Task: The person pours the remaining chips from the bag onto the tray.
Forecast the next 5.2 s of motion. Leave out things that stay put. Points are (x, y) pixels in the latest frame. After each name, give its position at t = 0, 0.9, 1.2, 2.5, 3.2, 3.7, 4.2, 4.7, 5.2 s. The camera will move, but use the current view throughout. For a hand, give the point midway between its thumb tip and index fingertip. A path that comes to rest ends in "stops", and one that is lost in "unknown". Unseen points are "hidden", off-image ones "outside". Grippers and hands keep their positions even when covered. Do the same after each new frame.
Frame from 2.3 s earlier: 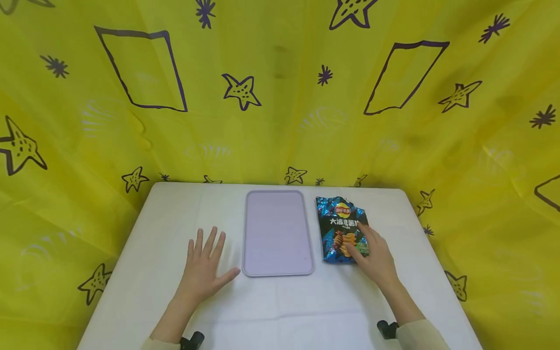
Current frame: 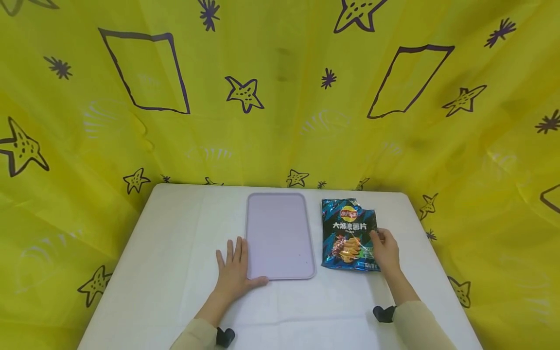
blue chip bag: (349, 235) (340, 223) (335, 221) (316, 224) (312, 222) stops
right hand: (379, 230) (370, 220) (364, 218) (333, 208) (318, 204) (313, 200) (312, 198) stops

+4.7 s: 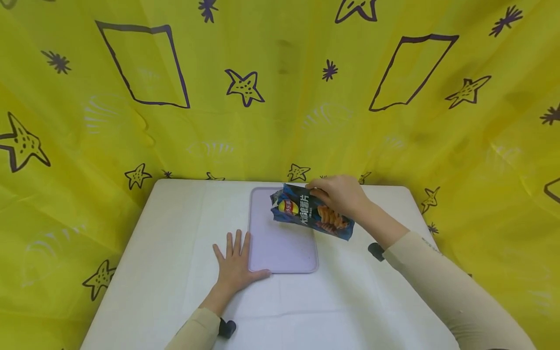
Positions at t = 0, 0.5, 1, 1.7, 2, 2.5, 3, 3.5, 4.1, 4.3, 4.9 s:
right hand: (313, 192) (309, 192) (307, 190) (304, 190) (302, 189) (301, 189) (298, 191) stops

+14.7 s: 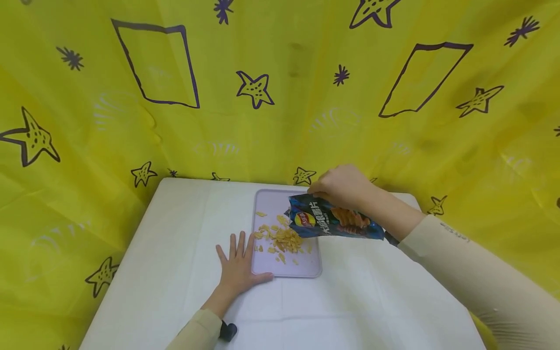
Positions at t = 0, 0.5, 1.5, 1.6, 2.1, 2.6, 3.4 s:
blue chip bag: (332, 217) (323, 217) (315, 214) (321, 219) (327, 220) (345, 227) (360, 232)
right hand: (314, 194) (306, 196) (304, 195) (304, 195) (334, 189) (367, 201) (392, 221)

